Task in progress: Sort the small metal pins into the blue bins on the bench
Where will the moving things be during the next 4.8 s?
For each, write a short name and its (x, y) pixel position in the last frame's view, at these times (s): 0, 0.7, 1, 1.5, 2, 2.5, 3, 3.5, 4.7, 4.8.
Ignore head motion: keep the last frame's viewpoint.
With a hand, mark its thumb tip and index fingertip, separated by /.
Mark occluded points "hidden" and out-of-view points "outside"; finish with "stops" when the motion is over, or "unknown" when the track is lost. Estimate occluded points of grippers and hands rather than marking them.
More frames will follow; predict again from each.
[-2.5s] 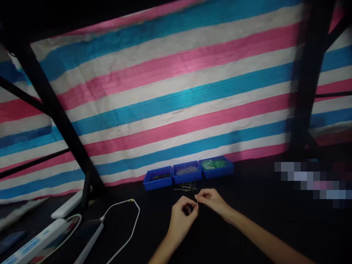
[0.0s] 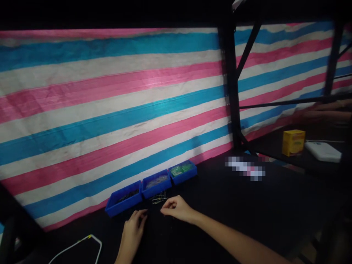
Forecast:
small metal pin: (161, 210) (161, 210) (162, 211) (159, 214) (161, 212) (158, 211) (160, 215) (162, 211) (159, 218) (158, 217)
left hand: (147, 215)/(149, 212) (162, 214)/(161, 212) (163, 215)/(160, 208) (157, 210)/(156, 205) (160, 216)/(161, 214) (155, 211)/(155, 212) (158, 212)/(159, 212) (162, 215)/(164, 216) (159, 220)/(159, 204) (157, 218)/(159, 205)
right hand: (162, 212)/(161, 212) (161, 209)/(160, 211) (161, 209)/(160, 211) (160, 215)/(161, 216) (161, 208)/(162, 210) (161, 214)/(161, 214) (161, 220)/(162, 218) (162, 209)/(162, 210) (159, 218)/(159, 218) (159, 218)/(159, 218)

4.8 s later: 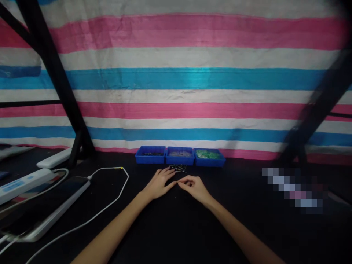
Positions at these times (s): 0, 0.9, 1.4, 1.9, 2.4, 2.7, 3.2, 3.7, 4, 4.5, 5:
small metal pin: (178, 182) (178, 182) (179, 179) (179, 179) (182, 178) (182, 176) (181, 179) (183, 182) (176, 172) (145, 158) (149, 156)
left hand: (176, 182)/(179, 173) (175, 183)/(178, 176) (178, 184)/(180, 183) (177, 183)/(179, 181) (178, 181)/(178, 179) (180, 179)/(181, 177) (180, 177)/(181, 180) (182, 185)/(182, 184) (174, 173)/(175, 171) (143, 157)/(146, 156) (149, 157)/(149, 152)
right hand: (179, 183)/(178, 183) (180, 184)/(178, 182) (181, 183)/(179, 180) (181, 182)/(179, 180) (187, 176)/(185, 173) (185, 176)/(183, 177) (182, 181)/(181, 185) (183, 181)/(184, 181) (186, 179)/(185, 178) (186, 180)/(185, 179) (184, 181)/(183, 180)

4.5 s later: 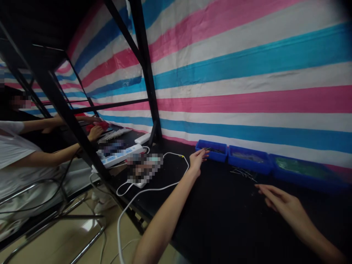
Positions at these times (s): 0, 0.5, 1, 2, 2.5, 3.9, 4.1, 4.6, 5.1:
left hand: (206, 149)/(207, 148) (212, 151)/(210, 146) (214, 160)/(211, 148) (248, 192)/(246, 177) (243, 187)/(241, 178) (253, 188)/(249, 178) (235, 173)/(232, 167) (161, 163)/(146, 157) (157, 170)/(142, 164)
right hand: (261, 189)/(256, 187) (259, 189)/(254, 188) (257, 188)/(251, 189) (253, 191)/(251, 180) (250, 194)/(250, 183) (255, 193)/(255, 191) (255, 190)/(255, 190) (255, 191)/(252, 189) (255, 190)/(251, 189)

